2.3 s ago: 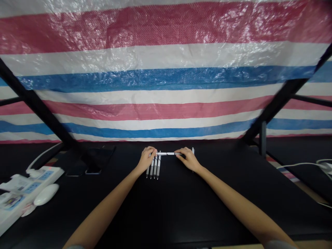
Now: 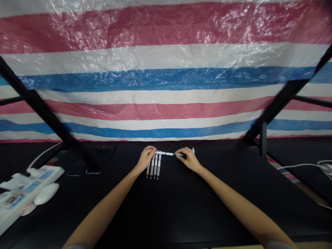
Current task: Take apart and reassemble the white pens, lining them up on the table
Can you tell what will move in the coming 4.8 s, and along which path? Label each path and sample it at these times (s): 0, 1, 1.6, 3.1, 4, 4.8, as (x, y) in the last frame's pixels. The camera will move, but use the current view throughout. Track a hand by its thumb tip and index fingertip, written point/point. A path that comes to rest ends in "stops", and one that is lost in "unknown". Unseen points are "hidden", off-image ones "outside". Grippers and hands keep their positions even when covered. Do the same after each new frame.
left hand: (155, 149)/(154, 158) (148, 148)/(147, 152) (147, 148)/(147, 152) (158, 152)/(158, 155) (158, 152)/(160, 157) (155, 149)/(156, 155)

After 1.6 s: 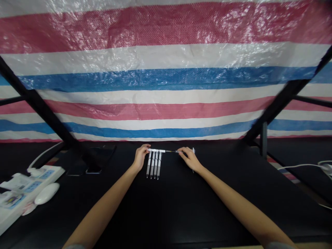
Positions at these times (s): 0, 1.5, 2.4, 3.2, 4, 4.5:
white pen with gray grip: (162, 151) (168, 153) (169, 155) (168, 152) stops
left hand: (147, 148)/(147, 152) (158, 152)/(158, 156) (159, 152)/(160, 157) (155, 149)/(156, 155) (155, 149)/(156, 151) (155, 149)/(157, 150)

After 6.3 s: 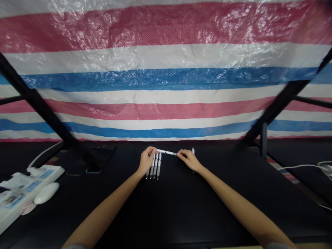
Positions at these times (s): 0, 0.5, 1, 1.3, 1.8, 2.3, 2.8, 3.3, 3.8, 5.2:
white pen with gray grip: (168, 152) (168, 153) (166, 156) (154, 156) (152, 164) (151, 162) (151, 163) (152, 161) (151, 162) (160, 162)
left hand: (155, 149)/(157, 150) (156, 149)/(157, 150) (158, 149)/(156, 147) (151, 145)/(150, 142) (154, 147)/(155, 146) (153, 146)/(153, 145) (153, 147)/(152, 146) (152, 146)/(152, 145) (152, 146)/(151, 146) (162, 147)/(162, 145)
right hand: (177, 153)/(178, 158) (177, 153)/(178, 161) (174, 161)/(176, 163) (182, 149)/(180, 154) (186, 145)/(182, 152) stops

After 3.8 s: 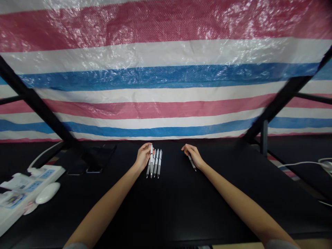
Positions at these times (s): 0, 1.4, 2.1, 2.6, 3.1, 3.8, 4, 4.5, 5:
white pen with gray grip: (151, 160) (160, 161) (162, 165) stops
white pen with gray grip: (191, 160) (191, 160) (191, 160) (191, 156) (187, 151) (170, 149) stops
left hand: (152, 145)/(151, 145) (162, 146)/(163, 144) (163, 151)/(165, 151) (165, 152)/(166, 152) (156, 145)/(156, 144) (160, 149)/(161, 147) (160, 148)/(161, 147) (158, 145)/(157, 152) (158, 147)/(158, 148)
right hand: (186, 144)/(182, 151) (186, 144)/(184, 151) (185, 145)/(184, 151) (187, 160)/(192, 159) (189, 153)/(190, 155) (178, 150)/(177, 148) (179, 149)/(178, 147) stops

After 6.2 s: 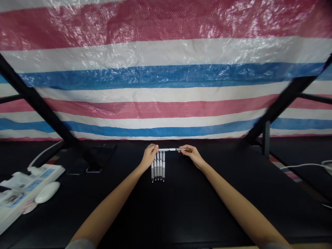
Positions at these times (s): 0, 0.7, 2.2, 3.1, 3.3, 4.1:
left hand: (157, 145)/(157, 153) (157, 145)/(157, 153) (151, 142)/(152, 147) (149, 141)/(149, 148) (150, 141)/(150, 148) (158, 144)/(158, 150)

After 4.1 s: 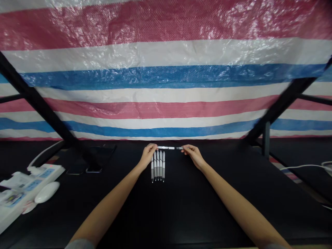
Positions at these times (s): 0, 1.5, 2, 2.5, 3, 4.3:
right hand: (183, 146)/(181, 148) (183, 145)/(183, 157) (184, 144)/(184, 157) (183, 144)/(184, 156) (182, 145)/(183, 157) (181, 146)/(182, 155)

